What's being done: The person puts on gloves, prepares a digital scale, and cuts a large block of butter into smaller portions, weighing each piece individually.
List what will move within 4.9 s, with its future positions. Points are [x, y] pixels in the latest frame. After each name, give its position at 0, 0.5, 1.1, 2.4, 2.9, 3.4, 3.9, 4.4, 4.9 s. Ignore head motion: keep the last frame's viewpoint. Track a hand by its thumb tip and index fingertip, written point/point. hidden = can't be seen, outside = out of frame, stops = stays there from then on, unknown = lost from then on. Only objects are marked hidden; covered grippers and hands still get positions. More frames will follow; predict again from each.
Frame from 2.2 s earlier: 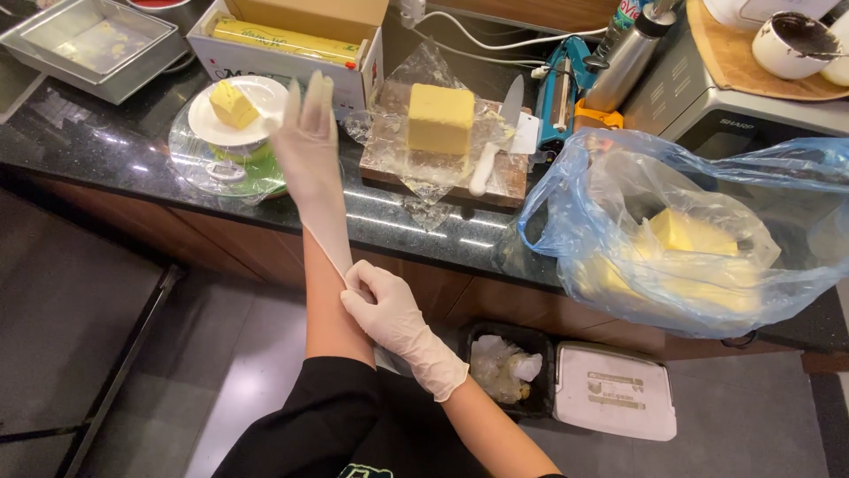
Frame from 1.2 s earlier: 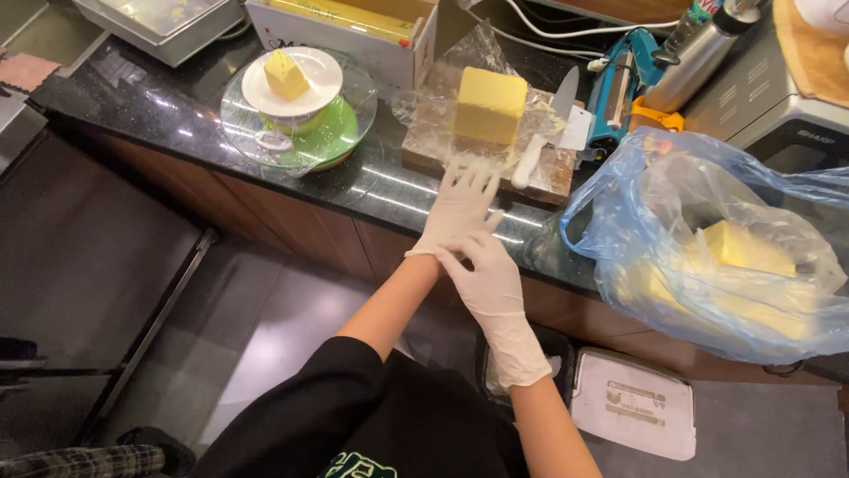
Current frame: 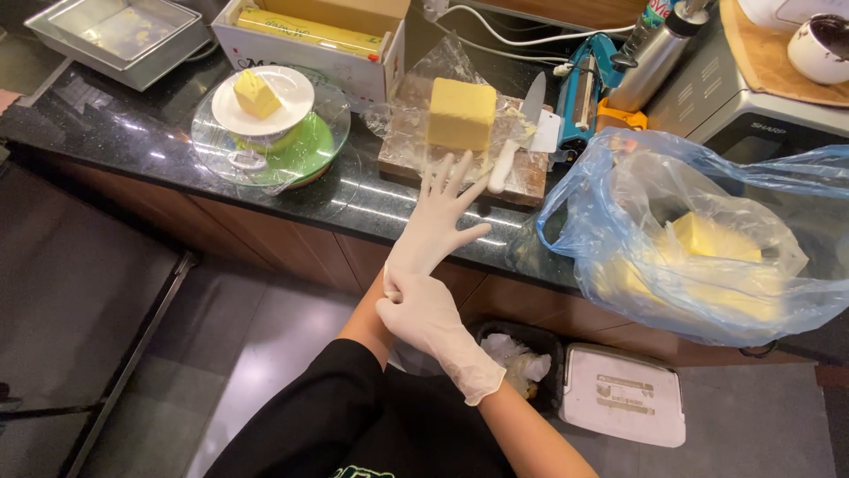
left hand: [495, 226]/[487, 185] [473, 189]/[477, 168] [361, 157]/[385, 137] [312, 165]/[351, 128] [383, 145]/[430, 99] [332, 154]/[362, 104] [332, 104]/[371, 73] [287, 59]/[311, 36] [304, 70]/[322, 73]
right hand: [386, 308]/[401, 308] [442, 272]/[436, 265] [413, 266]/[409, 271] [386, 273]/[394, 270] [411, 194]/[406, 178] [335, 275]/[333, 289] [382, 242]/[395, 266] [327, 209]/[346, 233] [338, 175]/[334, 191]

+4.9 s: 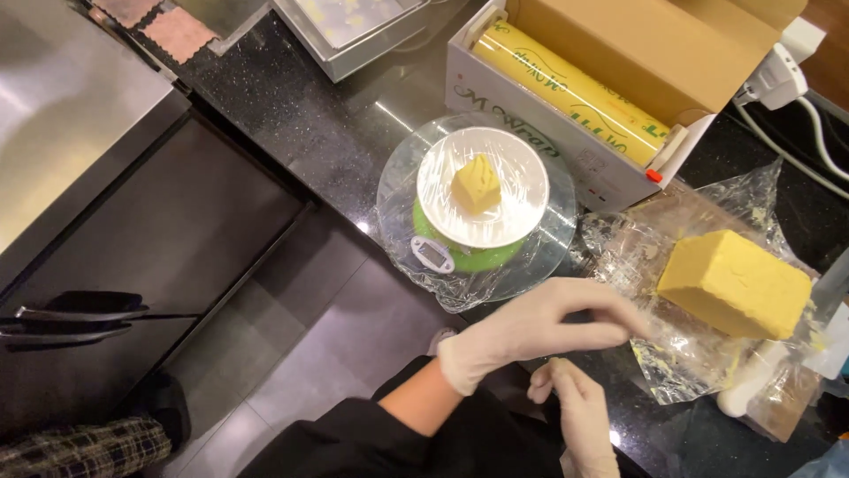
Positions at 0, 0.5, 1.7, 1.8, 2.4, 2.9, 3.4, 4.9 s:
clear cling film sheet: [472, 212] [472, 212] [440, 197] [429, 188] [441, 197] [442, 202] [439, 205] [454, 196]
left hand: [625, 334]/[646, 337] [349, 241]/[329, 220] [336, 220]/[339, 235] [331, 217]/[332, 234] [342, 220]/[352, 238] [338, 219]/[355, 238] [333, 229]/[346, 244] [383, 196]/[389, 182]
right hand: [550, 367]/[538, 393] [473, 333]/[470, 311] [413, 289]/[418, 270] [415, 294]/[421, 261] [423, 275]/[424, 251] [420, 277]/[423, 255] [429, 285]/[418, 285] [533, 244]/[538, 244]

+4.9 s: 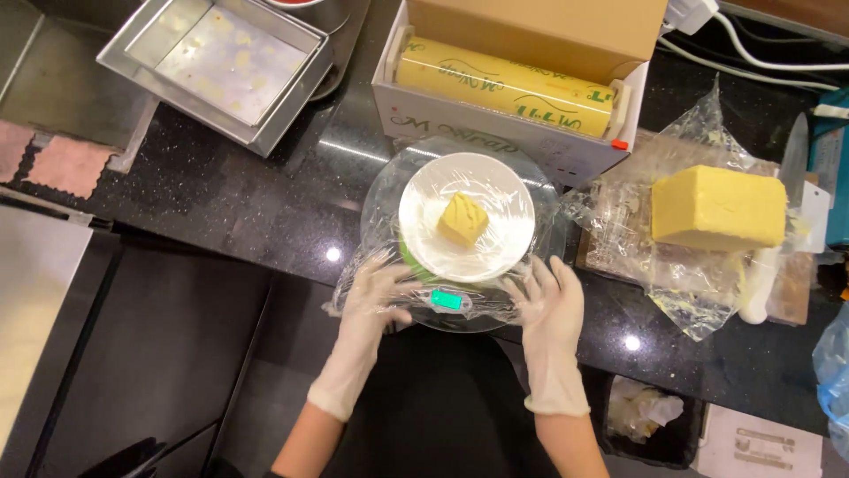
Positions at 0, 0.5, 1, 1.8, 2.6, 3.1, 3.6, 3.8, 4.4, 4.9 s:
small butter cube: [462, 220] [462, 220] [462, 220] [455, 200] [451, 203] [449, 192] [452, 181] [457, 183] [465, 197] [479, 206]
clear cling film sheet: [458, 242] [463, 242] [459, 228] [453, 212] [448, 211] [445, 201] [449, 194] [452, 196] [461, 214] [477, 226]
left hand: [394, 276]/[388, 253] [414, 233]/[412, 206] [406, 211]/[421, 219] [395, 202]/[409, 208] [413, 201]/[427, 206] [418, 195]/[435, 199] [421, 188]/[439, 192] [425, 191]/[443, 193] [433, 207]/[453, 210] [450, 219]/[469, 222]
right hand: [557, 264]/[554, 254] [534, 211]/[559, 201] [534, 177]/[544, 167] [524, 163]/[534, 151] [486, 169]/[496, 140] [488, 161]/[498, 131] [498, 155]/[508, 125] [503, 159]/[514, 127] [513, 174]/[526, 142] [525, 182]/[539, 152]

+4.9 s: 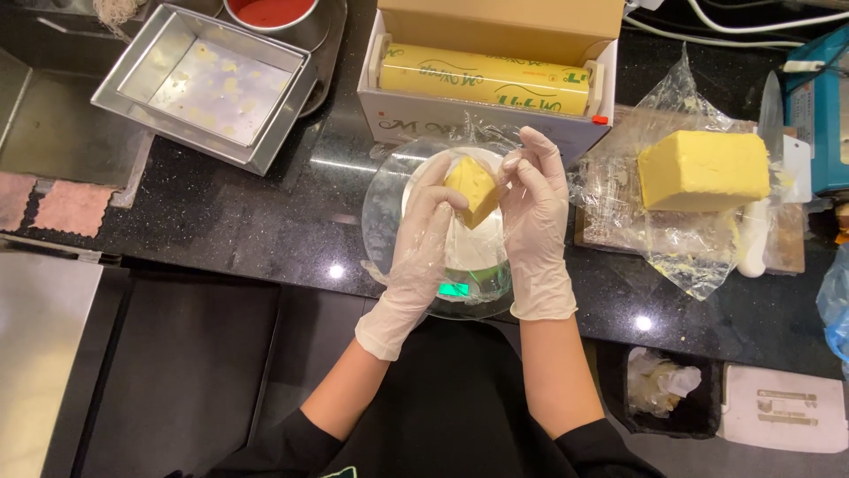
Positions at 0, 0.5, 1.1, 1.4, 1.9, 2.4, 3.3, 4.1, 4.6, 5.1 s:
clear cling film sheet: [475, 207] [466, 211] [470, 223] [469, 227] [467, 228] [468, 218] [474, 222] [471, 213] stops
left hand: [448, 201]/[466, 202] [440, 225]/[457, 227] [425, 265]/[441, 258] [401, 281]/[417, 273] [388, 291]/[398, 275] [405, 270]/[422, 281] [402, 284]/[413, 280] [415, 279]/[418, 292] [386, 296]/[396, 300] [353, 235]/[352, 225]
right hand: [514, 162]/[524, 131] [499, 154]/[500, 126] [530, 148]/[536, 128] [524, 148]/[538, 122] [545, 159]/[549, 146] [509, 261]/[509, 271] [577, 217]/[571, 225] [382, 114]/[360, 96] [400, 69]/[395, 55] [551, 166]/[552, 190]

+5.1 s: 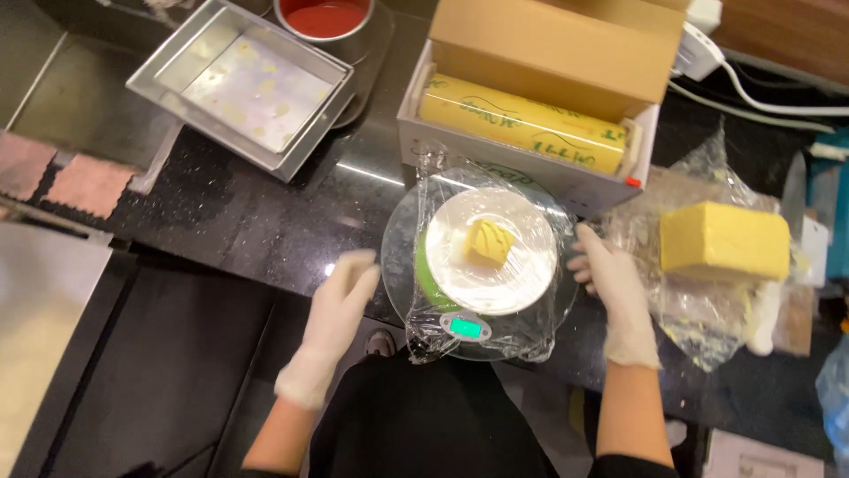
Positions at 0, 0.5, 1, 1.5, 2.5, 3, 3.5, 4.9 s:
left hand: [376, 270]/[375, 256] [539, 207]/[528, 189] [528, 189]/[521, 190] [448, 99]/[462, 105] [397, 343]/[393, 352] [378, 357]/[380, 365] [427, 361]/[428, 360] [409, 358]/[389, 339]
right hand: [580, 226]/[576, 246] [580, 209]/[579, 211] [586, 211]/[586, 213] [628, 287]/[621, 274] [543, 361]/[547, 359] [609, 362]/[609, 356] [601, 369]/[587, 370] [543, 375]/[545, 384]

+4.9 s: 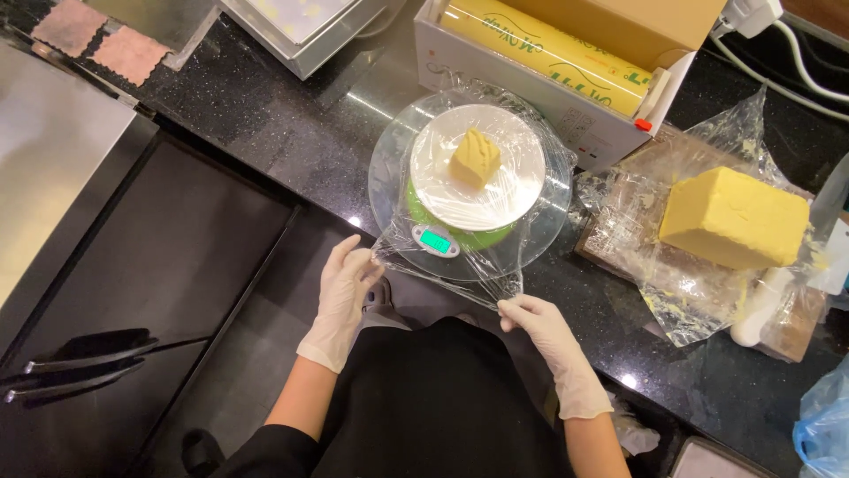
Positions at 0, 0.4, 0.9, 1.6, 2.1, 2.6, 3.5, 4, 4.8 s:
small butter cube: [474, 158] [474, 158] [474, 158] [474, 158] [465, 152] [661, 212] [716, 290] [726, 293] [704, 288]
left hand: [371, 253]/[359, 237] [346, 246]/[337, 230] [450, 207]/[446, 122] [451, 199]/[475, 114] [451, 196]/[472, 117] [589, 210]/[607, 118] [740, 265]/[705, 263] [746, 280]/[724, 268] [730, 278]/[701, 264]
right hand: [498, 301]/[499, 311] [523, 307]/[527, 314] [459, 197]/[513, 135] [460, 188]/[482, 142] [460, 173]/[472, 140] [667, 226]/[679, 210] [812, 334]/[848, 321] outside [792, 316]/outside

